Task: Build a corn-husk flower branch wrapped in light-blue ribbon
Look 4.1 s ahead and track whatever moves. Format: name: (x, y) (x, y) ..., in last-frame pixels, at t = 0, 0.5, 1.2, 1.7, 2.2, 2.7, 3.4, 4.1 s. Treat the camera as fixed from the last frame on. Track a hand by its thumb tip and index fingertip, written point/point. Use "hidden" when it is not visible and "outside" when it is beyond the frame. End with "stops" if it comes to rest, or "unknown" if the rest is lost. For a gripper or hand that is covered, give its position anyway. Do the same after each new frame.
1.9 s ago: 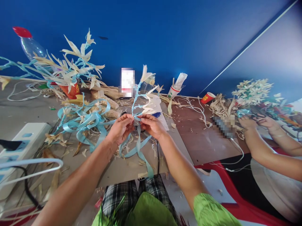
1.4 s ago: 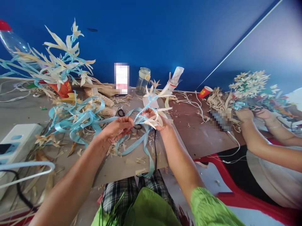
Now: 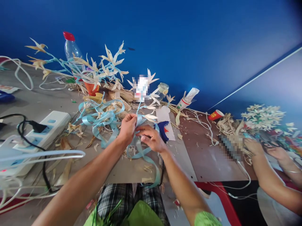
corn-husk flower branch with blue-wrapped stem: (141, 100) (155, 102) (160, 104) (165, 108) (171, 109) stops
long light-blue ribbon: (140, 148) (143, 146) (142, 145) (142, 147) (144, 146) (144, 149) (143, 147) (148, 148)
left hand: (139, 116)/(136, 118) (146, 120)/(144, 122) (150, 124)/(147, 125) (155, 129)/(151, 131) (152, 122)/(150, 124) (157, 130)/(151, 133) (156, 131)/(150, 131) (159, 137)/(153, 133)
right hand: (143, 134)/(139, 133) (149, 124)/(147, 121) (150, 128)/(149, 125) (155, 123)/(152, 122) (156, 121)/(154, 122) (161, 121)/(158, 122) (163, 120)/(160, 124) (163, 123)/(159, 126)

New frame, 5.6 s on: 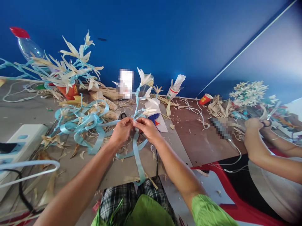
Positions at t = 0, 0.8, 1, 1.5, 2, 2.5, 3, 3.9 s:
corn-husk flower branch with blue-wrapped stem: (138, 97) (137, 98) (133, 99) (140, 100) (125, 104) (121, 105) (122, 103) (129, 103)
long light-blue ribbon: (135, 148) (136, 150) (140, 147) (146, 143) (145, 144) (144, 145) (144, 145) (146, 145)
left hand: (137, 122)/(135, 125) (136, 120)/(134, 121) (135, 120)/(134, 121) (138, 122)/(137, 124) (135, 119)/(132, 121) (135, 120)/(132, 121) (133, 122)/(133, 119) (135, 120)/(136, 126)
right hand: (134, 123)/(135, 124) (137, 123)/(140, 125) (138, 122)/(140, 123) (138, 121)/(140, 125) (136, 123)/(137, 127) (136, 125)/(138, 129) (134, 123)/(137, 125) (134, 126)/(134, 126)

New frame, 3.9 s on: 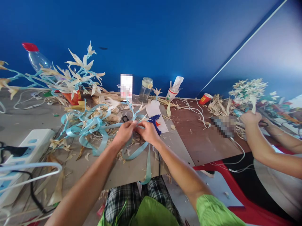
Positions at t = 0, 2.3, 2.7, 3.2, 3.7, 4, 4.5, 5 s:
corn-husk flower branch with blue-wrapped stem: (130, 105) (118, 112) (117, 115) (126, 107) (122, 108) (116, 108) (123, 107) (130, 105)
right hand: (135, 128)/(136, 128) (137, 124)/(138, 125) (136, 125)/(138, 127) (140, 124)/(139, 126) (136, 125)/(137, 128) (135, 126)/(136, 129) (137, 125)/(138, 126) (140, 123)/(139, 123)

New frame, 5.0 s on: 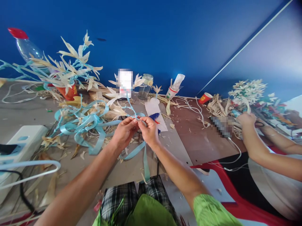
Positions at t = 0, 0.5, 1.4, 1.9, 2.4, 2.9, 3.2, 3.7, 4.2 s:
corn-husk flower branch with blue-wrapped stem: (129, 102) (131, 100) (131, 99) (127, 100) (122, 103) (129, 101) (136, 100) (138, 97) (135, 98)
long light-blue ribbon: (144, 146) (143, 147) (144, 146) (147, 145) (150, 144) (149, 146) (151, 144) stops
right hand: (139, 121)/(138, 122) (139, 121)/(138, 123) (136, 122)/(136, 124) (136, 123)/(135, 124) (137, 124)/(135, 125) (135, 125)/(135, 127) (137, 127)/(137, 128) (137, 129)/(141, 130) (140, 127)/(143, 128)

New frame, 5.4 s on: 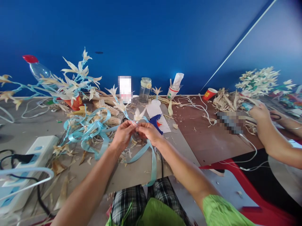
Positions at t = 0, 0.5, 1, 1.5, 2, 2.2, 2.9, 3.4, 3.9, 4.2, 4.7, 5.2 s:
corn-husk flower branch with blue-wrapped stem: (125, 112) (124, 112) (126, 112) (123, 112) (116, 113) (141, 105) (111, 113) (132, 108) (139, 106) (138, 107) (133, 110) (126, 110)
right hand: (135, 128)/(138, 130) (137, 131)/(140, 132) (136, 131)/(140, 131) (137, 130)/(139, 131) (137, 133)/(141, 133) (135, 130)/(138, 132) (138, 131)/(142, 132) (135, 129)/(137, 132) (137, 129)/(136, 133) (136, 130)/(136, 134) (136, 133)/(134, 136) (136, 130)/(137, 133)

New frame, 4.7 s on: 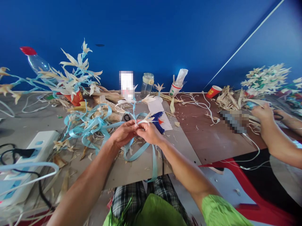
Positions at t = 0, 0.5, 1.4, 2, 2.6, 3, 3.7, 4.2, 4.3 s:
corn-husk flower branch with blue-wrapped stem: (134, 107) (127, 106) (134, 105) (134, 106) (139, 102) (147, 104) (141, 101) (135, 105) (135, 104)
long light-blue ribbon: (153, 148) (154, 146) (152, 146) (149, 147) (140, 150) (141, 150) stops
left hand: (139, 125)/(140, 123) (139, 123)/(138, 122) (138, 122)/(140, 125) (135, 122)/(135, 130) (136, 123)/(136, 131) (138, 124)/(138, 131) (136, 121)/(135, 128) (139, 124)/(138, 129) (139, 124)/(137, 129)
right hand: (137, 130)/(135, 133) (137, 127)/(138, 130) (137, 127)/(139, 131) (137, 128)/(136, 131) (140, 120)/(140, 121) (142, 119)/(143, 121) (141, 118)/(140, 119) stops

